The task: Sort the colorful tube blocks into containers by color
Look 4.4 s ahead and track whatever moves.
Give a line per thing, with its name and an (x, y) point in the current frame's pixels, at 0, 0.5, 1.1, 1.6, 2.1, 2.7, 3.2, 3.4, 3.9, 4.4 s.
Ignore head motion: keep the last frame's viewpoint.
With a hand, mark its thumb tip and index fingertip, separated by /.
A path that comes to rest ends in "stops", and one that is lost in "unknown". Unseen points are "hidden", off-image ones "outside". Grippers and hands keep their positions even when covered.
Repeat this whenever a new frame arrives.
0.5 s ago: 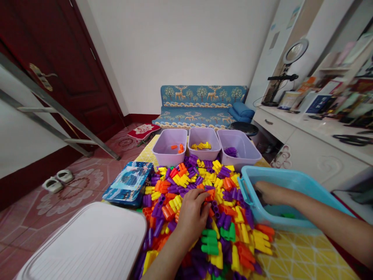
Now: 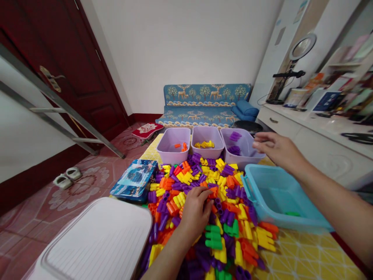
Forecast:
white container lid: (102, 237) (102, 237) (102, 237) (102, 237) (102, 237) (83, 244) (87, 246) stops
green tube block: (213, 237) (213, 237) (213, 237) (209, 226) (208, 203) (208, 204) (210, 201) (210, 201) (211, 200) (217, 193)
purple tube block: (235, 137) (234, 150) hidden hidden hidden hidden hidden hidden hidden hidden
left hand: (211, 200)/(215, 193) (187, 207)/(193, 200) (192, 235)/(194, 212) (192, 251)/(204, 221) (164, 225)/(176, 211) (139, 229)/(149, 212) (178, 230)/(191, 211) (182, 221)/(192, 209) (203, 212)/(209, 193) (205, 210)/(208, 195)
right hand: (251, 145)/(253, 138) (219, 206)/(218, 200) (207, 228)/(200, 207) (206, 231)/(198, 214) (204, 205)/(201, 194) (205, 205)/(202, 194) (206, 213)/(202, 207) (197, 225)/(191, 215) (214, 206)/(210, 194) (223, 194)/(222, 188)

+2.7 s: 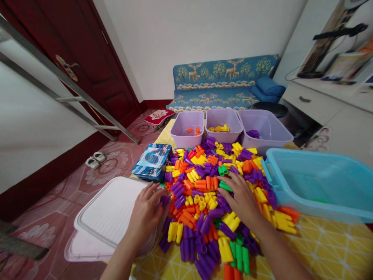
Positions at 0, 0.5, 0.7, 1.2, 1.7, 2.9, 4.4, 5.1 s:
green tube block: (225, 185) (228, 183) (228, 183) (228, 182) (236, 176) (293, 167) (299, 192) (299, 192)
green tube block: (223, 170) (223, 170) (223, 170) (223, 170) (223, 170) (223, 170) (243, 169) (317, 174)
left hand: (159, 203)/(167, 190) (195, 206)/(207, 191) (198, 200)/(208, 189) (219, 193)/(225, 175) (221, 191)/(224, 177) (219, 188)/(222, 176) (219, 188)/(222, 175) (219, 187)/(219, 175)
right hand: (220, 187)/(218, 177) (223, 194)/(218, 188) (213, 204)/(207, 194) (230, 188)/(226, 177) (241, 177)/(240, 171) (292, 177)/(288, 163) (245, 172)/(245, 164) (243, 172)/(241, 166)

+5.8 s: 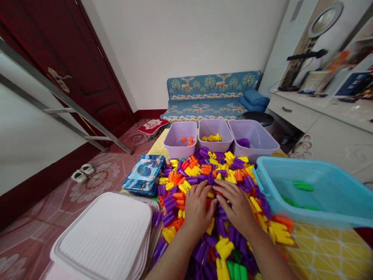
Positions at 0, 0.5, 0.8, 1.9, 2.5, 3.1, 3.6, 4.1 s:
purple tube block: hidden hidden (228, 191) (241, 138) (244, 141) hidden hidden hidden
left hand: (214, 199)/(214, 187) (215, 200)/(216, 183) (212, 194)/(213, 184) (211, 197)/(218, 194) (211, 197)/(218, 193) (211, 197)/(219, 194) (210, 197)/(211, 187) (213, 199)/(215, 188)
right hand: (219, 196)/(212, 188) (220, 195)/(213, 191) (223, 194)/(220, 182) (247, 153)/(257, 137) (206, 162)/(201, 152) (205, 162)/(201, 158) (213, 179)/(208, 179) (242, 203)/(235, 193)

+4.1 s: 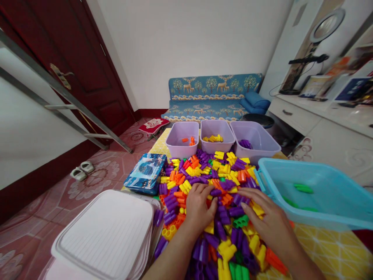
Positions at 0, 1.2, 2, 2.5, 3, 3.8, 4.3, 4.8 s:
purple tube block: (216, 193) (208, 186) (211, 187) (220, 187) (220, 192) hidden hidden hidden
left hand: (215, 199)/(216, 188) (204, 188)/(209, 188) (204, 190)/(209, 187) (213, 196)/(214, 185) (213, 196)/(214, 192) (209, 193)/(214, 190) (210, 193)/(215, 191) (208, 192)/(213, 189)
right hand: (243, 203)/(237, 193) (217, 191)/(217, 178) (228, 197)/(224, 191) (218, 190)/(218, 184) (218, 194)/(219, 190) (229, 175)/(224, 168) unknown

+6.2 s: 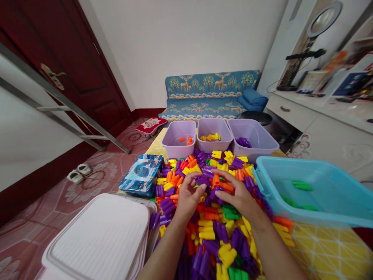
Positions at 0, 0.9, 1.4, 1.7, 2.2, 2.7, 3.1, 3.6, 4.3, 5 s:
purple tube block: (202, 180) (205, 181) (216, 178) (211, 181) (213, 180) (263, 132) (244, 142) hidden hidden hidden
purple tube block: hidden hidden hidden hidden hidden hidden hidden (221, 173) (228, 169) (247, 144)
purple tube block: hidden hidden hidden hidden hidden hidden (206, 194) (208, 184) (204, 180) (209, 182)
left hand: (206, 184)/(202, 175) (207, 184)/(205, 176) (208, 188)/(202, 171) (213, 191)/(209, 175) (209, 188)/(208, 176) (215, 193)/(216, 187) (209, 200)/(214, 186) (205, 188)/(207, 179) (203, 183)/(202, 176) (206, 185)/(206, 175)
right hand: (216, 191)/(213, 172) (216, 187)/(217, 174) (221, 180)/(224, 172) (218, 183)/(218, 177) (217, 186)/(216, 175) (246, 134)/(252, 139) (229, 165)/(232, 153) (218, 177)/(214, 169) (225, 173)/(223, 165) (211, 187)/(209, 175)

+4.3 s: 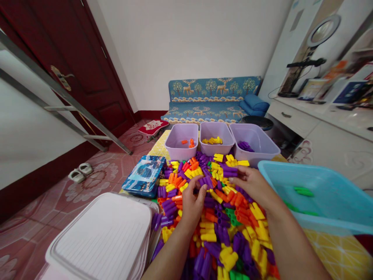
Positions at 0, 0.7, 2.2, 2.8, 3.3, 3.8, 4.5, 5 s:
purple tube block: (230, 172) (249, 148) hidden hidden hidden hidden hidden hidden
left hand: (205, 185)/(204, 178) (208, 187)/(208, 177) (189, 213)/(186, 190) (212, 216)/(209, 187) outside/(203, 248) (210, 242)/(212, 203) (192, 211)/(190, 183) (185, 238)/(187, 203)
right hand: (228, 176)/(226, 168) (213, 189)/(211, 178) (241, 236)/(241, 213) (237, 214)/(241, 188) unknown

